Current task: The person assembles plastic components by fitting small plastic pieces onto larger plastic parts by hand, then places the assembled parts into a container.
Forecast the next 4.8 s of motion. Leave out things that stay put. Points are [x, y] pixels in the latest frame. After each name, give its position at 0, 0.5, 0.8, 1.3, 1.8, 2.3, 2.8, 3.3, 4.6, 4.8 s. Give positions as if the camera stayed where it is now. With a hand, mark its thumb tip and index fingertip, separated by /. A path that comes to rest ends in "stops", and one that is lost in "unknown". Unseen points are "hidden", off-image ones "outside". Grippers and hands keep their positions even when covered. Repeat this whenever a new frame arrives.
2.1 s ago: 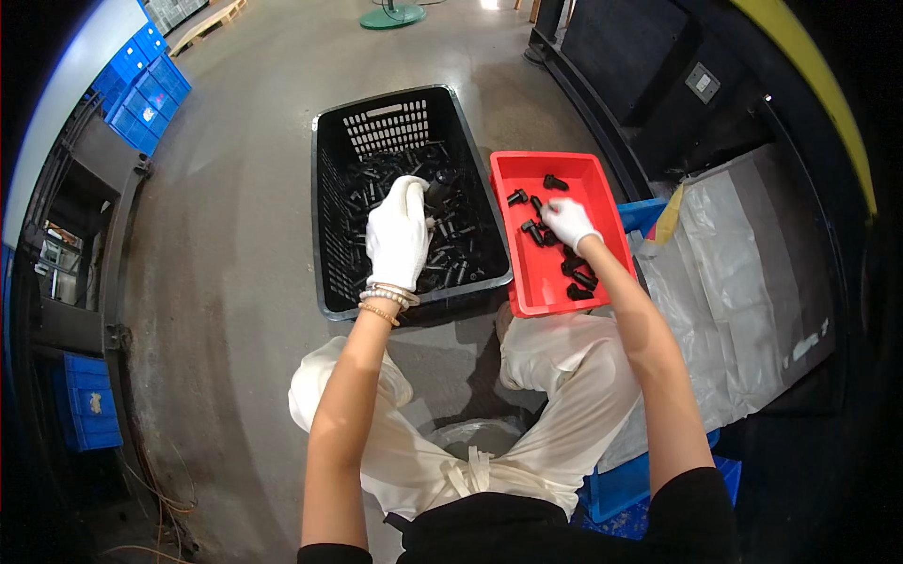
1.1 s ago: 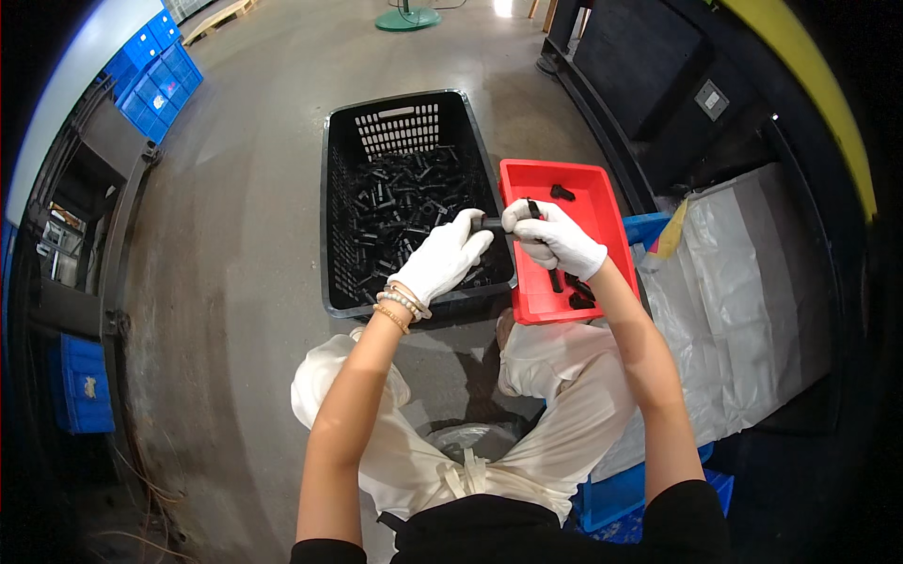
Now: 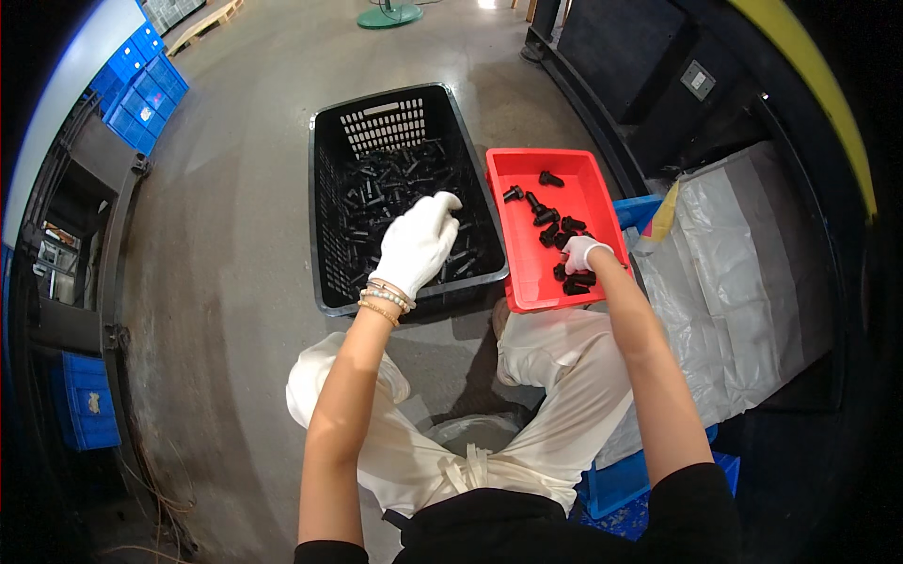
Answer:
black pen-shaped trimming tool: [563, 234] [570, 232] [574, 231] [556, 233] [547, 233] [518, 239] hidden hidden hidden hidden
black plastic fitting: [566, 274] [559, 264] [518, 214] [518, 215] [525, 229] [471, 193] [458, 193] [459, 191] [446, 188] [462, 187]
left hand: [453, 221]/[453, 210] [474, 241]/[471, 232] [490, 243]/[486, 227] [501, 239]/[496, 222] [501, 222]/[510, 246] [444, 189]/[461, 193] [446, 197]/[425, 188] [441, 197]/[422, 191] [453, 193]/[447, 197] [466, 206]/[455, 194]
right hand: [574, 275]/[567, 262] [571, 266]/[573, 260] [535, 211]/[538, 216] [511, 220]/[513, 217] [502, 221]/[504, 222] [491, 222]/[482, 212] [481, 229]/[476, 204] [483, 228]/[475, 210] [536, 195]/[533, 188] [576, 268]/[581, 265]

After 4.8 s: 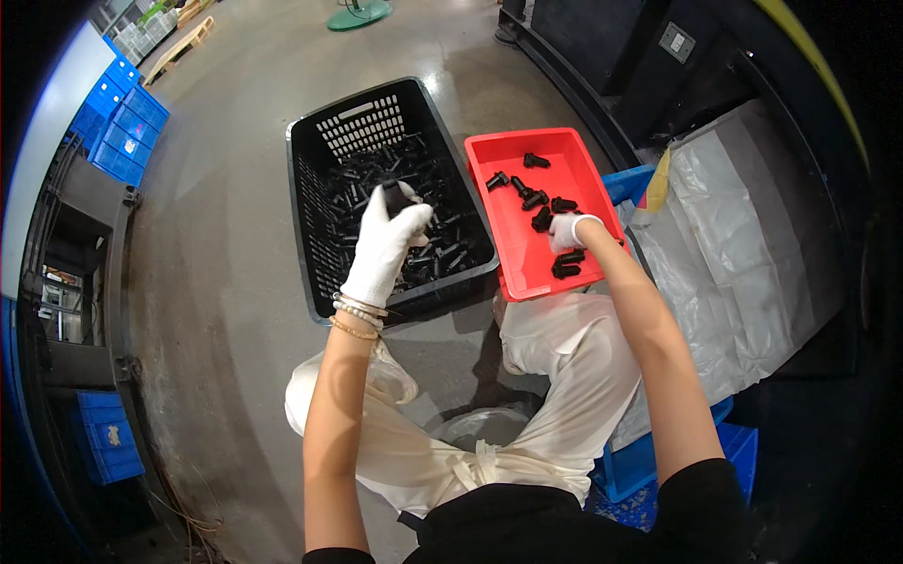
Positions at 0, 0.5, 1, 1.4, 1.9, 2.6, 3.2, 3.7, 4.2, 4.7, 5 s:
black pen-shaped trimming tool: hidden [600, 246] [540, 235] [515, 239] [514, 238] [506, 243] [601, 249] [553, 216] [533, 217] [522, 212] [519, 215]
black plastic fitting: [397, 199] [358, 194] hidden hidden hidden hidden hidden hidden hidden hidden hidden
black plastic fitting: [564, 271] [557, 274] [481, 217] [452, 226] [446, 227] [458, 239] hidden hidden hidden hidden hidden
black plastic fitting: [571, 258] hidden hidden hidden hidden hidden [579, 260] [510, 213] [477, 217] [485, 238] [475, 248]
left hand: [427, 208]/[415, 197] [380, 189]/[341, 170] [435, 227]/[416, 188] [465, 242]/[455, 212] [459, 233]/[445, 221] [470, 247]/[453, 228] [417, 252]/[398, 207] [463, 253]/[454, 223] [491, 228]/[484, 206] [471, 217]/[500, 223] [465, 218]/[499, 250]
right hand: [558, 251]/[562, 246] [562, 279]/[567, 270] [501, 201]/[497, 226] [471, 215]/[466, 222] [462, 222]/[473, 236] [457, 214]/[476, 234] [571, 254]/[576, 256] [527, 205]/[524, 205] [488, 205]/[481, 205] [494, 219]/[483, 220] [487, 230]/[468, 220]

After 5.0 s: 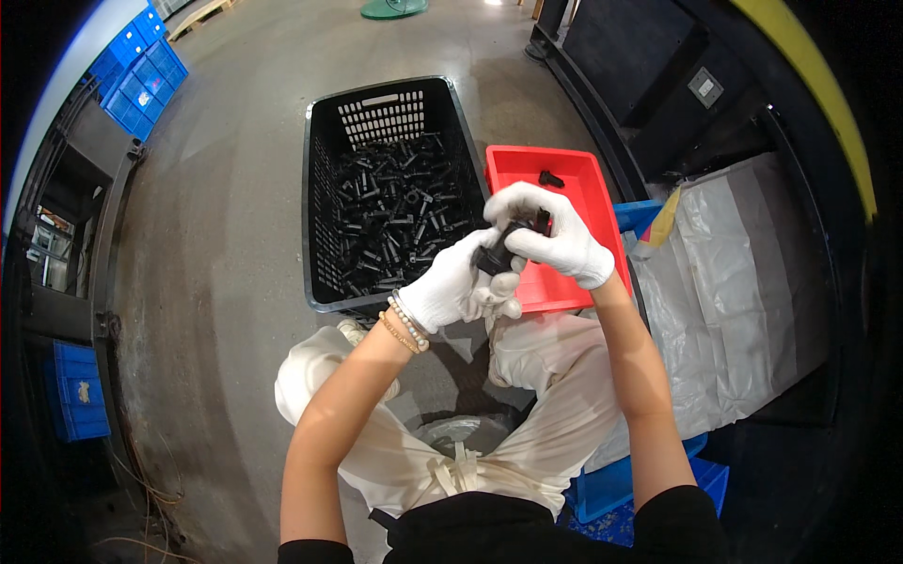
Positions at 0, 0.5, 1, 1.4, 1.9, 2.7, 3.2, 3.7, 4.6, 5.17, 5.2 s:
black pen-shaped trimming tool: [545, 230] hidden hidden hidden hidden hidden [579, 252] [578, 251] [548, 227] [534, 227] [533, 228]
black plastic fitting: [497, 255] [447, 196] [436, 196] [437, 188] [432, 192] [429, 187] hidden hidden hidden hidden hidden
black plastic fitting: [550, 238] [550, 238] [550, 238] [550, 238] [550, 238] [550, 238] [550, 238] [552, 247] [491, 217] [490, 240] [489, 242]
left hand: [489, 225]/[518, 261] [442, 189]/[457, 195] [440, 202]/[402, 182] [447, 202]/[423, 186] [440, 201]/[407, 186] [428, 191]/[415, 189] [399, 194]/[416, 207] [441, 197]/[455, 198] [489, 245]/[471, 214] [484, 212]/[497, 232] [485, 208]/[503, 240]
right hand: [511, 240]/[494, 227] [492, 220]/[482, 208] [475, 231]/[470, 213] [478, 227]/[474, 218] [472, 236]/[468, 210] [474, 224]/[461, 214] [569, 227]/[567, 224] [557, 250]/[555, 244] [504, 203]/[499, 207] [495, 216]/[487, 219] [495, 218]/[486, 222]

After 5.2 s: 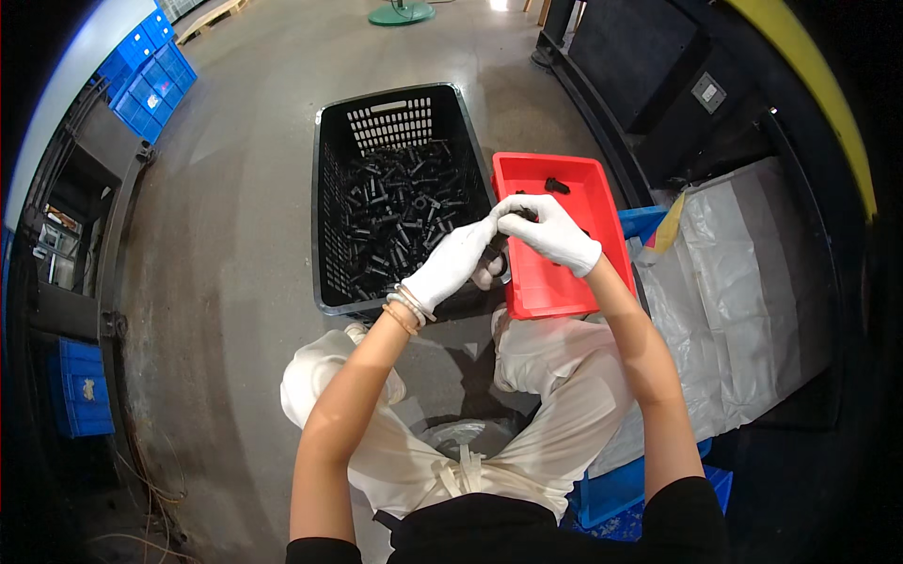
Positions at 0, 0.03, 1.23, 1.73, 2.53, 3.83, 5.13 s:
black pen-shaped trimming tool: [539, 233] [539, 233] hidden hidden [594, 261] [550, 231] hidden
black plastic fitting: [497, 245] [495, 247] [449, 194] [453, 189] hidden hidden hidden
black plastic fitting: [576, 244] [576, 244] [576, 244] [576, 244] [569, 269] [506, 220] [454, 191]
left hand: [491, 218]/[503, 238] [492, 215]/[510, 245] [452, 201]/[454, 191] [451, 194]/[460, 194] [405, 181]/[474, 173] [503, 224]/[508, 213] [453, 196]/[466, 192]
right hand: [501, 222]/[494, 225] [501, 224]/[493, 228] [489, 224]/[483, 209] [487, 219]/[478, 205] [561, 272]/[565, 261] [515, 209]/[507, 200] [496, 224]/[485, 208]

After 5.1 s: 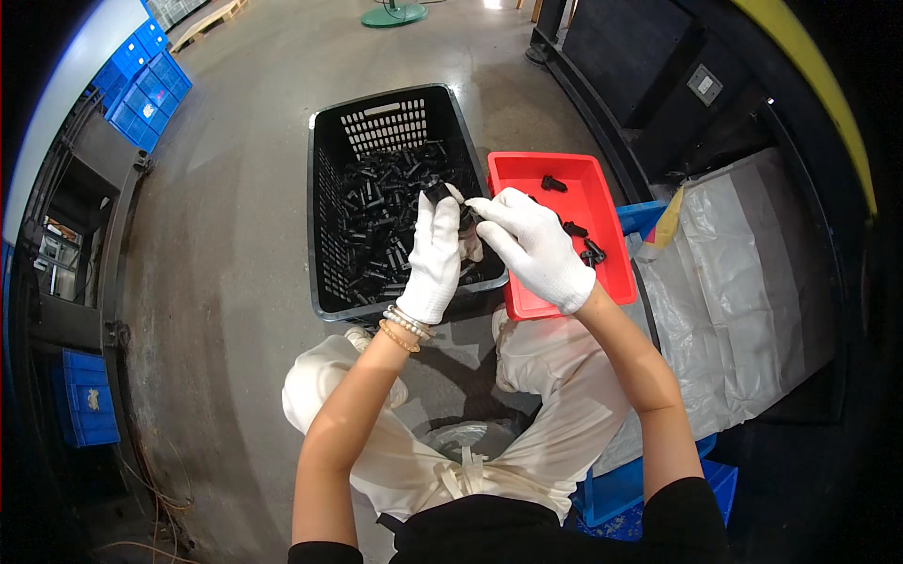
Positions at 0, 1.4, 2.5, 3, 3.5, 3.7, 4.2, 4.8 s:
black pen-shaped trimming tool: hidden hidden [554, 239] [543, 243] [530, 233] [517, 222] [502, 244] [501, 245]
black plastic fitting: [588, 259] [588, 259] [528, 228] [503, 235] [486, 231] [452, 206] [410, 199] [405, 201]
left hand: [444, 199]/[458, 194] [384, 201]/[422, 206] [485, 237]/[476, 215] [499, 241]/[494, 225] [494, 246]/[502, 230] [463, 199]/[484, 219] [425, 199]/[441, 209] [424, 203]/[425, 198]
right hand: [489, 227]/[477, 210] [532, 192]/[526, 175] [532, 218]/[521, 213] [508, 228]/[491, 220] [493, 222]/[486, 205] [499, 204]/[482, 201] [465, 245]/[459, 216] [460, 243]/[455, 218]

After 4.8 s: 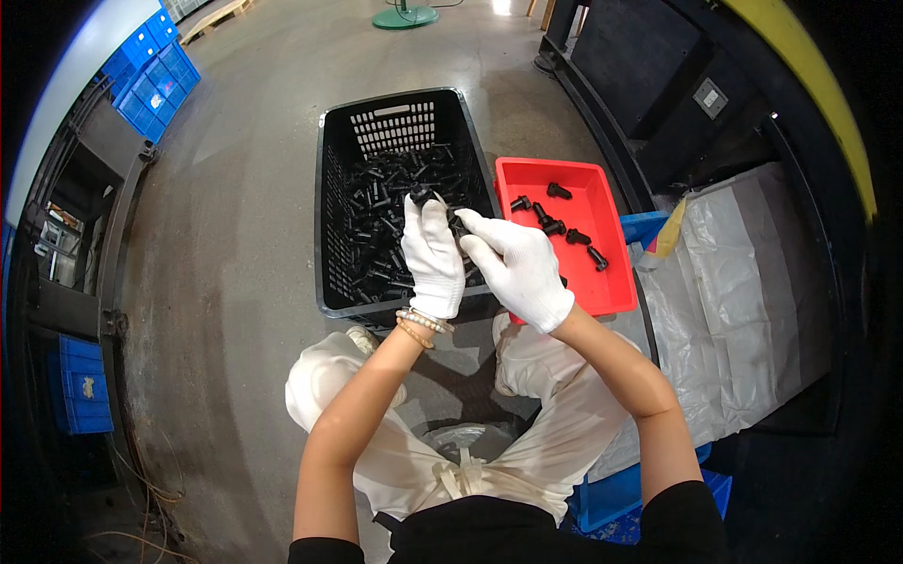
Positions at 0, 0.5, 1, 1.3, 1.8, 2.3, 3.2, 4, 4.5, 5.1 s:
black pen-shaped trimming tool: [509, 247] hidden hidden hidden [567, 246] [545, 235] [519, 246] [570, 247] [585, 248] [566, 231]
black plastic fitting: [597, 258] [597, 258] [597, 258] [594, 259] [530, 226] [502, 232] [439, 197] [438, 198] hidden hidden
black plastic fitting: [577, 237] [577, 237] [577, 237] [577, 237] [577, 237] [577, 237] [577, 237] [577, 237] [567, 237] [530, 219]
left hand: [434, 203]/[435, 198] [432, 206]/[438, 201] [389, 206]/[426, 211] [415, 199]/[447, 205] [480, 226]/[475, 217] [495, 234]/[497, 220] [445, 199]/[432, 193] [433, 195]/[451, 208] [421, 200]/[450, 205] [477, 217]/[486, 221]
right hand: [470, 243]/[465, 219] [474, 232]/[469, 211] [590, 213]/[600, 215] [581, 264]/[584, 249] [537, 223]/[545, 238] [516, 230]/[533, 244] [484, 239]/[480, 219] [483, 226]/[477, 216] [559, 238]/[555, 228] [540, 205]/[543, 206]

